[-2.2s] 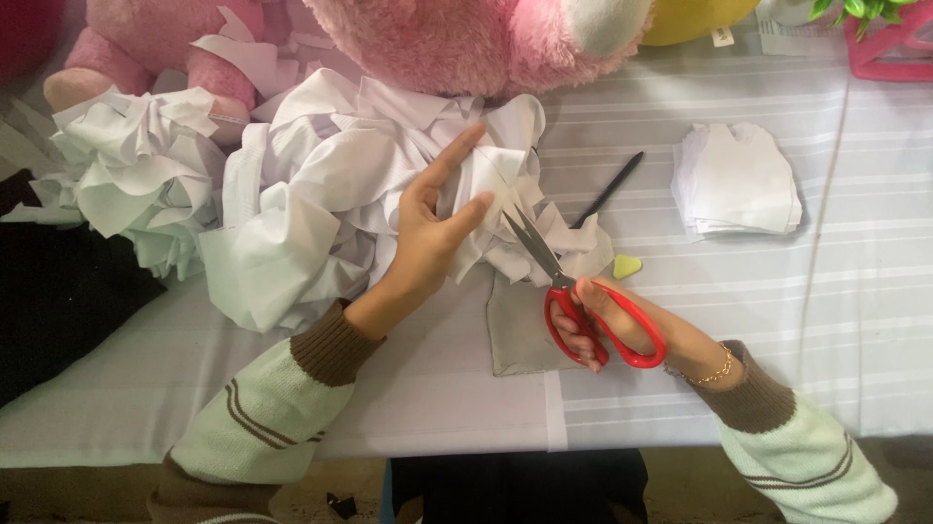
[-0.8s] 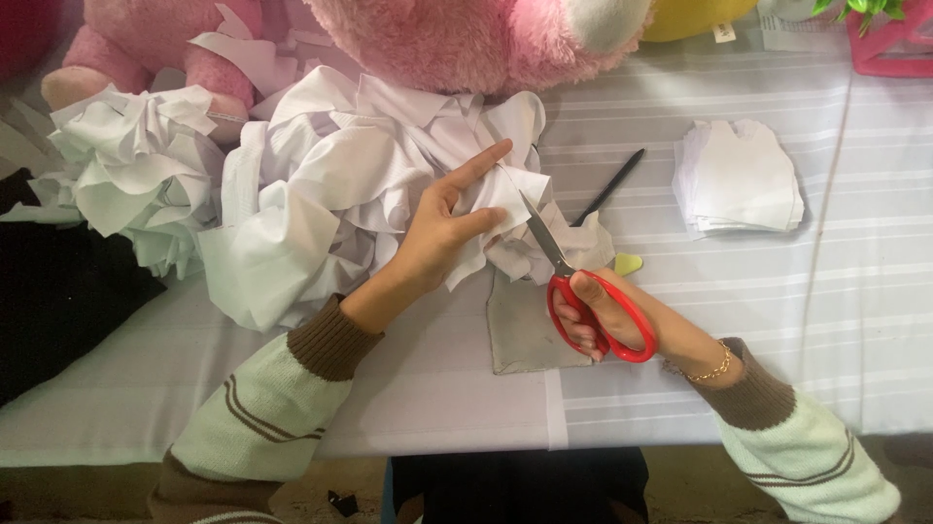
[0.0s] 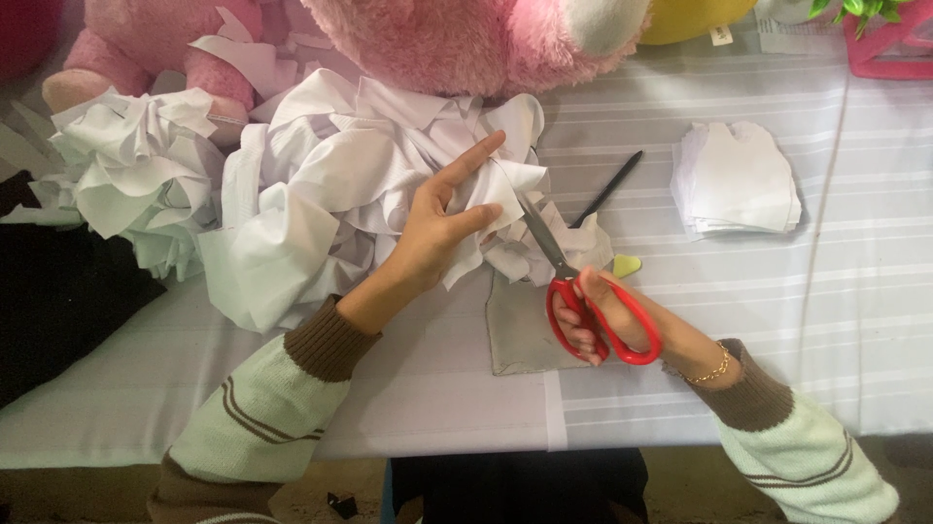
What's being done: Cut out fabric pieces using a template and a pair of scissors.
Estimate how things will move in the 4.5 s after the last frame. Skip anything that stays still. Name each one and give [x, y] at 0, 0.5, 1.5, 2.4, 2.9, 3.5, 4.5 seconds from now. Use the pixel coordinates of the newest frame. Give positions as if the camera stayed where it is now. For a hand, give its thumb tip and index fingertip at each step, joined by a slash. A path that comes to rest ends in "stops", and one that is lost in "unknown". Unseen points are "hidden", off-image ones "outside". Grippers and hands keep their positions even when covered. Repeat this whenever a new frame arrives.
white fabric cut-out piece: [490, 204] [521, 232] [507, 231] [502, 234] [500, 233] [511, 248] [517, 226]
left hand: [504, 213]/[503, 133] [530, 263]/[537, 155] [522, 212]/[524, 144] [508, 216]/[513, 145] [503, 217]/[514, 142] [530, 257]/[544, 165] [529, 227]/[510, 173]
right hand: [583, 263]/[575, 328] [589, 269]/[575, 329] [579, 262]/[577, 320] [565, 271]/[576, 325] [587, 271]/[576, 332] [590, 272]/[571, 331] [592, 255]/[576, 318]

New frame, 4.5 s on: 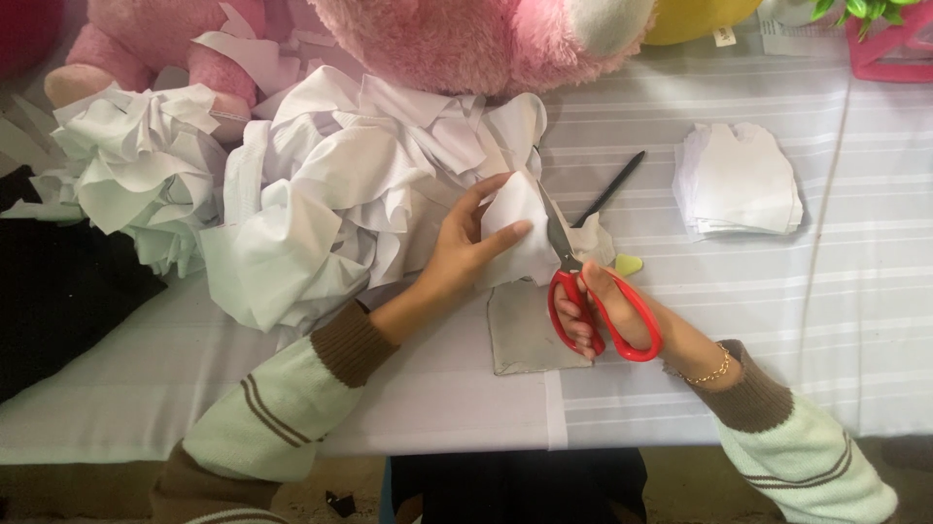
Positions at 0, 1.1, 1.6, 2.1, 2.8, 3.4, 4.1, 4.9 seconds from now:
left hand: [530, 226]/[511, 173] [533, 237]/[515, 162] [530, 232]/[519, 168] [531, 231]/[514, 162] [530, 234]/[509, 162] [531, 234]/[507, 159] [525, 233]/[491, 150] [524, 233]/[492, 152]
right hand: [592, 255]/[576, 319] [581, 265]/[570, 326] [584, 261]/[574, 325] [575, 263]/[572, 322] [573, 261]/[572, 323] [574, 259]/[571, 321] [567, 264]/[574, 322] [566, 265]/[576, 323]

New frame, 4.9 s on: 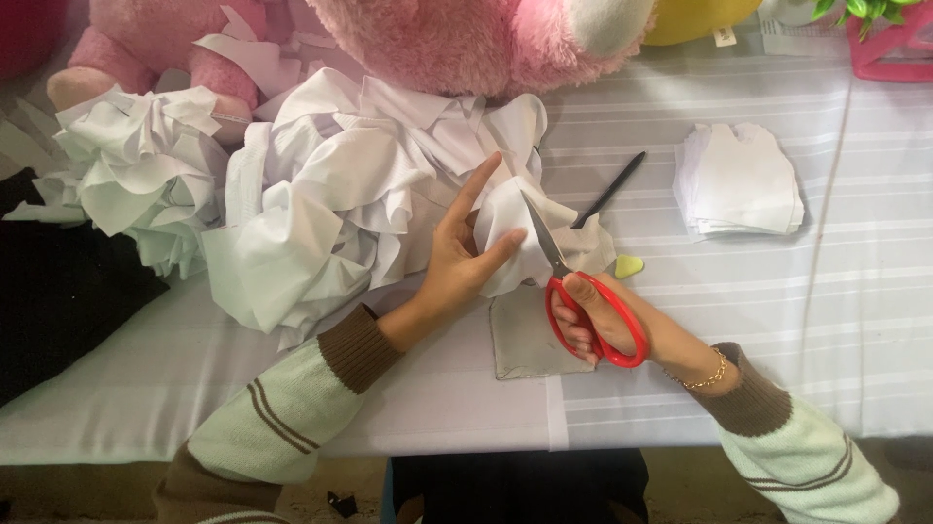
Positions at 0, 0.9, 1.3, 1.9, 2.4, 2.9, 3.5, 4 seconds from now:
white fabric cut-out piece: [512, 230] [512, 245] [511, 246] [510, 245] [501, 253] [510, 260] [505, 259] [501, 255]
left hand: [523, 235]/[491, 154] [530, 255]/[500, 164] [529, 251]/[499, 157] [521, 241]/[492, 157] [484, 201]/[487, 167] [515, 226]/[511, 156] [510, 218]/[505, 171] [506, 212]/[484, 154]

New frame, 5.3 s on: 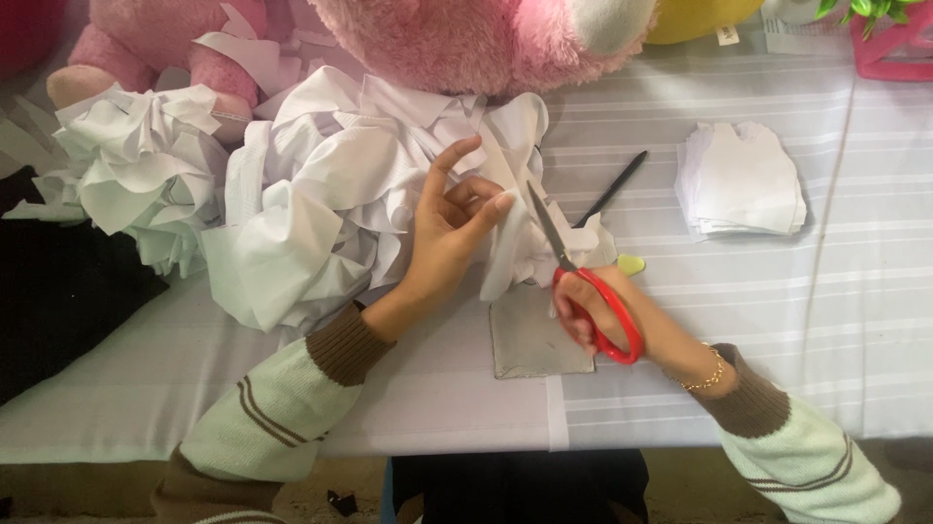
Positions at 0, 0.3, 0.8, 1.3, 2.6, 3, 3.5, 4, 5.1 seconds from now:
red-handled scissors: [577, 279] [589, 252] [562, 256] [567, 263] [561, 252] stops
white fabric cut-out piece: [503, 245] [497, 216] [495, 200] [535, 252] [560, 258] [554, 252] [566, 250] [632, 281] [740, 157]
left hand: [504, 201]/[471, 138] [480, 169]/[449, 127] [458, 159]/[433, 122] [522, 213]/[519, 188] [527, 221]/[552, 208] [510, 214]/[542, 204] [525, 241]/[546, 207] [536, 339]/[554, 352] [542, 314]/[566, 323]
right hand: [558, 271]/[571, 319] [569, 275]/[604, 262] [557, 275]/[581, 242] [561, 280]/[559, 237] [606, 257]/[571, 229] [606, 246]/[569, 222] [594, 268]/[561, 232] [639, 277]/[635, 271] [768, 178]/[749, 166]

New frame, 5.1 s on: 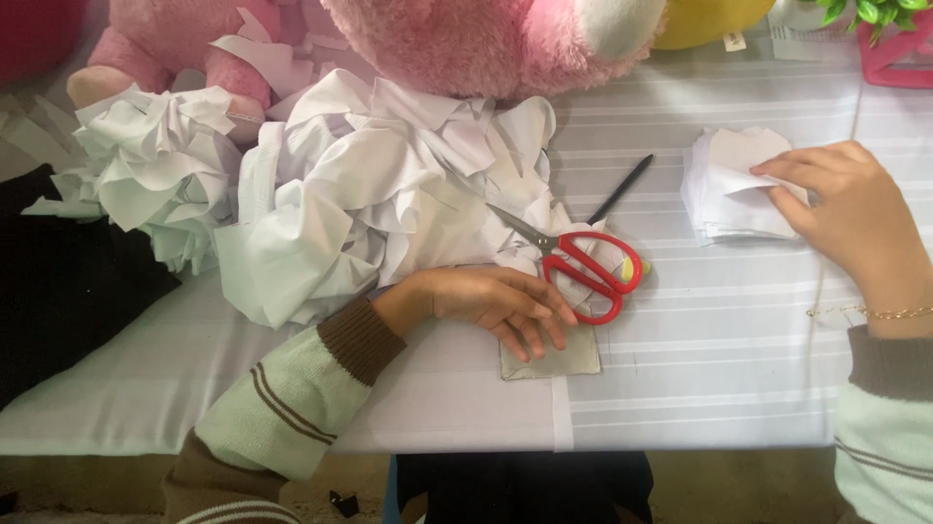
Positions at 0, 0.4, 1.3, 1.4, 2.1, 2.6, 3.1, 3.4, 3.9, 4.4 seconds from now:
red-handled scissors: [567, 258] [567, 258] [567, 258] [567, 258] [567, 258] [567, 258] [570, 258] [616, 239] [637, 194] [637, 192]
left hand: [550, 318]/[573, 327] [552, 314]/[577, 322] [556, 312]/[580, 323] [556, 311]/[580, 322] [557, 310]/[581, 319] [551, 270]/[573, 290] [499, 214]/[509, 188] [506, 222]/[491, 168] [512, 219]/[520, 220] [461, 210]/[479, 173]
right hand: [777, 186]/[757, 173] [782, 198]/[765, 204] [745, 193]/[750, 192] [747, 193]/[752, 195] [712, 189]/[761, 145] [706, 187]/[754, 137] [580, 290]/[600, 269] [626, 271]/[647, 270] [650, 217]/[689, 233] [589, 271]/[586, 265]

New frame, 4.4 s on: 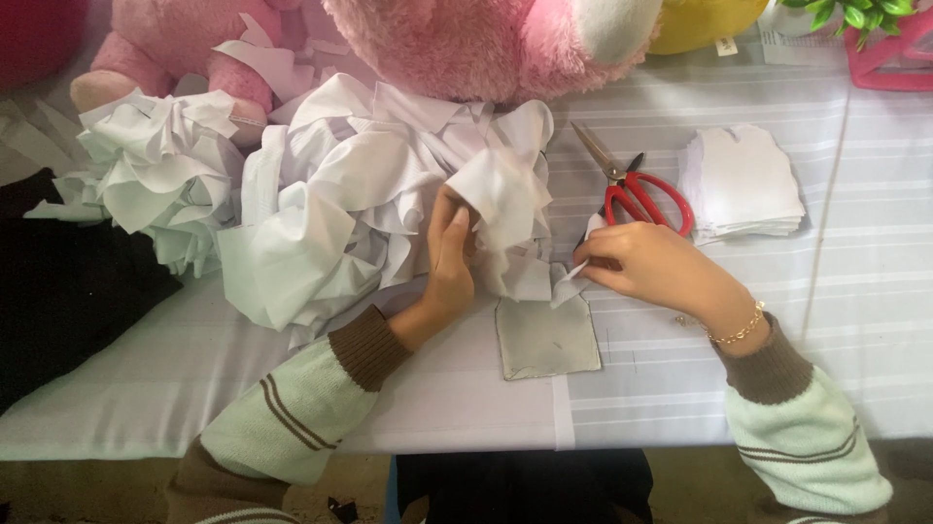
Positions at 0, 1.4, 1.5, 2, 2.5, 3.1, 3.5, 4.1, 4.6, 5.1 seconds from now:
grey cardboard template: [547, 330] [547, 330] [547, 330] [547, 330] [547, 330] [547, 330] [548, 323] [590, 231] [625, 183] [625, 183]
white fabric scrap: [577, 271] [221, 131] [196, 121] [143, 106] stops
left hand: [457, 211]/[474, 175] [383, 157]/[419, 142] [268, 118]/[296, 74] [378, 146]/[386, 149] [375, 111]/[394, 109] [465, 245]/[455, 245] [460, 242]/[457, 242] [454, 241]/[449, 241] [549, 281]/[558, 265] [560, 269]/[557, 225]
right hand: [584, 270]/[580, 264] [553, 257]/[575, 212] [558, 250]/[575, 211] [562, 250]/[573, 217] [540, 259]/[539, 246] [530, 330]/[549, 285] [550, 346]/[572, 286] [605, 223]/[629, 205] [559, 263]/[561, 208] [628, 241]/[616, 236]

